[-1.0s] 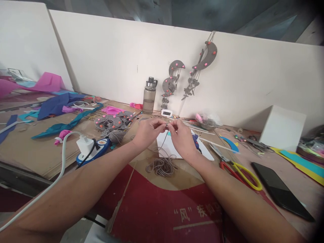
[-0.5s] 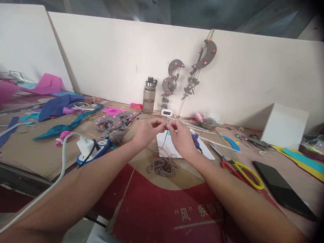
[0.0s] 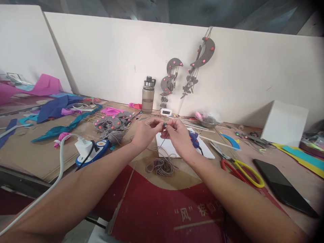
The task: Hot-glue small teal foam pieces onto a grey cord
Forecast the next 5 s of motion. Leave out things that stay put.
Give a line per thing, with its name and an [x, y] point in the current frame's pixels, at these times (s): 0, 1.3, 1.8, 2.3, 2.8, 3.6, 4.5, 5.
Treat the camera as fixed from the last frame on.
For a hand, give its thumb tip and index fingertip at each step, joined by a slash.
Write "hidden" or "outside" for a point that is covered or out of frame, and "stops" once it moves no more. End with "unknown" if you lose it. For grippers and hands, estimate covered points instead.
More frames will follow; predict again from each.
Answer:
small teal foam piece: [165, 125] [165, 126] [165, 129] [164, 134] stops
left hand: [164, 124]/[164, 125] [164, 124]/[163, 126] [165, 127]/[165, 130] [164, 129]/[164, 134] [158, 126]/[159, 129] [156, 129]/[156, 132] [168, 130]/[167, 132] [169, 133]/[167, 135]
right hand: [167, 125]/[167, 125] [167, 125]/[170, 124] [167, 128]/[167, 130] [166, 132]/[166, 135] stops

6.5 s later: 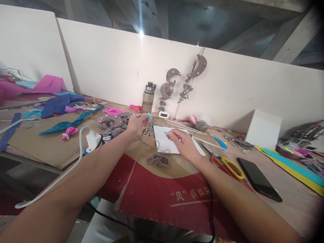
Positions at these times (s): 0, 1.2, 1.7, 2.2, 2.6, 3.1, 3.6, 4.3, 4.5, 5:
blue hot glue gun: hidden [190, 129] [197, 128] [179, 123] [176, 126] [174, 127] stops
small teal foam piece: [149, 115] [159, 131] [160, 128] [158, 123] stops
left hand: [148, 115]/[148, 116] [159, 129]/[158, 130] [160, 126]/[159, 127] [158, 121]/[156, 124] [157, 120]/[156, 121] [157, 120]/[155, 122] stops
right hand: [172, 135]/[169, 140] [186, 135]/[190, 133] [190, 133]/[195, 130] [176, 131]/[179, 126] [173, 134]/[171, 131] [171, 134]/[170, 133] stops

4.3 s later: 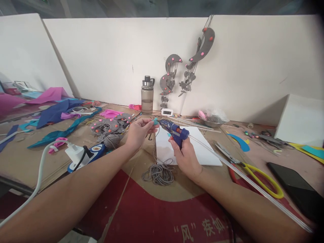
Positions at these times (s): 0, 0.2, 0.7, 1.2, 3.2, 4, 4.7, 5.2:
blue hot glue gun: [175, 131] [175, 131] [175, 132] [174, 133] [185, 125] [184, 131] [192, 137] [192, 137]
left hand: [156, 122]/[153, 122] [157, 122]/[153, 123] [157, 123]/[154, 123] [157, 123]/[154, 123] [151, 119]/[150, 119] [155, 120]/[154, 122] [157, 124]/[156, 124] [160, 128]/[156, 129]
right hand: [172, 140]/[172, 138] [172, 140]/[172, 137] [171, 141]/[171, 137] [171, 141]/[171, 137] [182, 129]/[182, 129] [185, 128]/[187, 128] [159, 130]/[162, 129] [160, 132]/[161, 130]

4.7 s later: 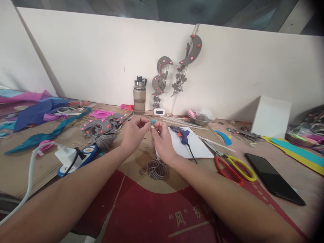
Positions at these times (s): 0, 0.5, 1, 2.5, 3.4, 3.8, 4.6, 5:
small teal foam piece: [153, 122] [154, 125] [157, 125] [156, 127] [155, 130] [158, 130] stops
left hand: [151, 123]/[149, 123] [154, 127]/[150, 128] [156, 126]/[154, 127] [154, 128]/[154, 129] [155, 126]/[155, 130] [158, 127]/[156, 130] [153, 128]/[151, 127] [159, 130]/[158, 130]
right hand: [153, 128]/[156, 128] [154, 131]/[155, 129] [158, 127]/[156, 128] [157, 128]/[157, 127] [157, 129]/[156, 131] stops

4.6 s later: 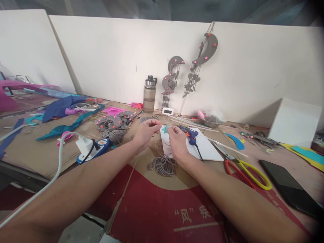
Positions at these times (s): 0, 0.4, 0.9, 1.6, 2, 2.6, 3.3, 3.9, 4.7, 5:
blue hot glue gun: [192, 136] [192, 136] [192, 136] [192, 136] [192, 136] [190, 134] [189, 132] [199, 122] [176, 127] [176, 128]
small teal foam piece: [165, 129] [166, 127] [166, 127] [163, 126] [159, 125] [144, 112] [154, 116] [158, 119] stops
left hand: [162, 126]/[159, 125] [167, 128]/[166, 128] [166, 127]/[164, 128] [163, 125]/[162, 128] [160, 123]/[158, 125] [144, 110]/[143, 112] [154, 114]/[152, 116] [157, 117]/[156, 120] stops
right hand: [167, 128]/[166, 131] [168, 127]/[167, 131] [167, 127]/[164, 129] [165, 128]/[164, 129] [165, 128]/[164, 130] [172, 129]/[168, 133] [188, 133]/[193, 135] [195, 129]/[197, 126] [173, 136]/[173, 129] [172, 136]/[173, 130]

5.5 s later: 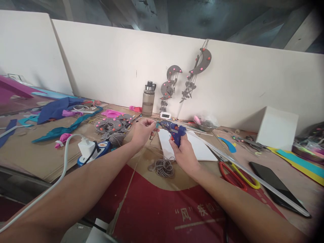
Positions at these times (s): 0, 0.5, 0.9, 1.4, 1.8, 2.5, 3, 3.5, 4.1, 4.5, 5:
blue hot glue gun: [175, 131] [176, 131] [175, 132] [175, 132] [175, 132] [175, 132] [179, 129] [181, 132] [184, 134] [192, 139] [192, 139]
small teal foam piece: [157, 125] [157, 125] [158, 124] [158, 126] [158, 125] [158, 126] [158, 124] [162, 126] [164, 127] [162, 120] [161, 124]
left hand: [157, 123]/[155, 125] [157, 123]/[155, 125] [157, 123]/[155, 125] [157, 123]/[155, 125] [157, 123]/[155, 125] [157, 123]/[156, 125] [157, 124]/[156, 126] [161, 125]/[159, 127] [163, 126]/[161, 128] [158, 122]/[159, 122] [161, 122]/[159, 124]

